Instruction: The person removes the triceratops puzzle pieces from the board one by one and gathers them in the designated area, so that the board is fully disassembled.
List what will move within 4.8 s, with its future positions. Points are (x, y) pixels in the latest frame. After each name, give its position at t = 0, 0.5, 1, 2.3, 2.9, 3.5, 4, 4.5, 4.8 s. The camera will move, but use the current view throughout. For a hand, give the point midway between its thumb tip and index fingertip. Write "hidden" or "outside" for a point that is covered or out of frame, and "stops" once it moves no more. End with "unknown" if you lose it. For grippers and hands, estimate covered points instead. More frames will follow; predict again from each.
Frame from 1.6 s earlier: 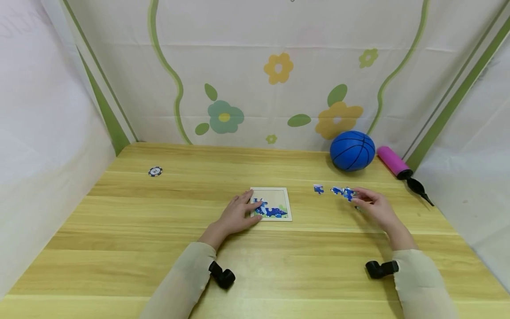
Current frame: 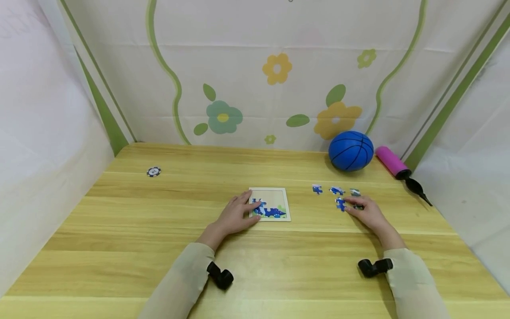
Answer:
light blue puzzle piece: (258, 202) (258, 202) (258, 202) (258, 202) (258, 204) (259, 202) (260, 201) (287, 194) (311, 192)
right hand: (347, 203) (350, 197) (317, 187) (261, 205) (261, 206) (261, 205) (262, 203) (289, 195) (315, 193)

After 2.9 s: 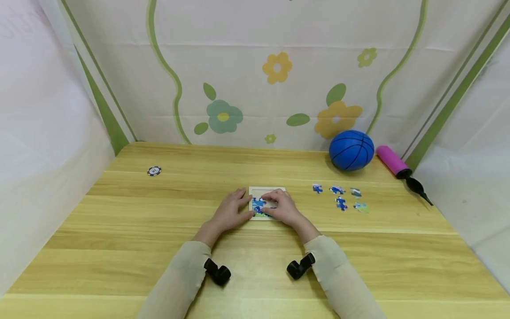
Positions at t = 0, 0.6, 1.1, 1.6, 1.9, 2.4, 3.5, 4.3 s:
light blue puzzle piece: (258, 203) (259, 201) (260, 200) (286, 193) (311, 191) (325, 198) (322, 202) hidden
right hand: (261, 205) (261, 204) (262, 202) (289, 194) (315, 193) (330, 198) (327, 201) (299, 202)

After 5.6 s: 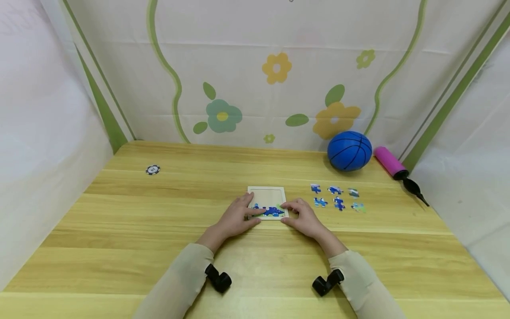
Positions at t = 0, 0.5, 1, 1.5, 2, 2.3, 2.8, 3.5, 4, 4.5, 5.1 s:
blue and green corner puzzle piece: (280, 211) (280, 211) (280, 209) (295, 205) (338, 205) (360, 210) (368, 220) (366, 224) stops
right hand: (281, 215) (281, 214) (281, 212) (298, 205) (342, 204) (365, 210) (376, 222) (372, 224) (369, 206) (326, 196) (281, 201)

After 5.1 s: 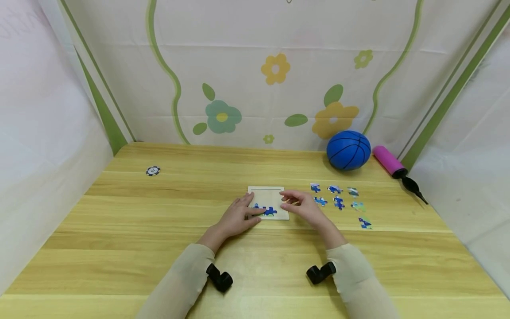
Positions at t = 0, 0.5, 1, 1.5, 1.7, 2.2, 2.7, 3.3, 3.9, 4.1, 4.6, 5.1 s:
blue edge puzzle piece: (270, 212) (270, 212) (270, 212) (269, 211) (269, 211) (269, 210) (269, 210) (274, 208) (321, 204) (338, 205) (350, 218) (346, 220)
right hand: (281, 201) (272, 211) (270, 214) (270, 214) (269, 214) (270, 213) (270, 212) (279, 208) (327, 204) (344, 207) (358, 219) (352, 220)

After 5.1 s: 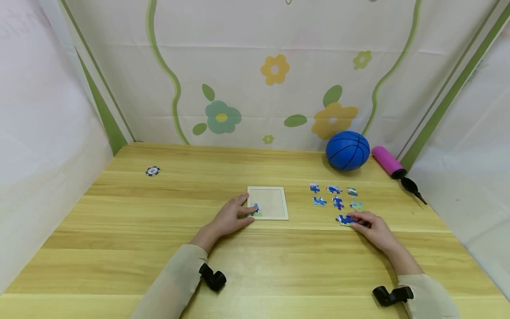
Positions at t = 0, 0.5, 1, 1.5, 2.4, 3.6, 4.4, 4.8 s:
right hand: (352, 220) (350, 221) (352, 217) (338, 200) (272, 202) (260, 214) stops

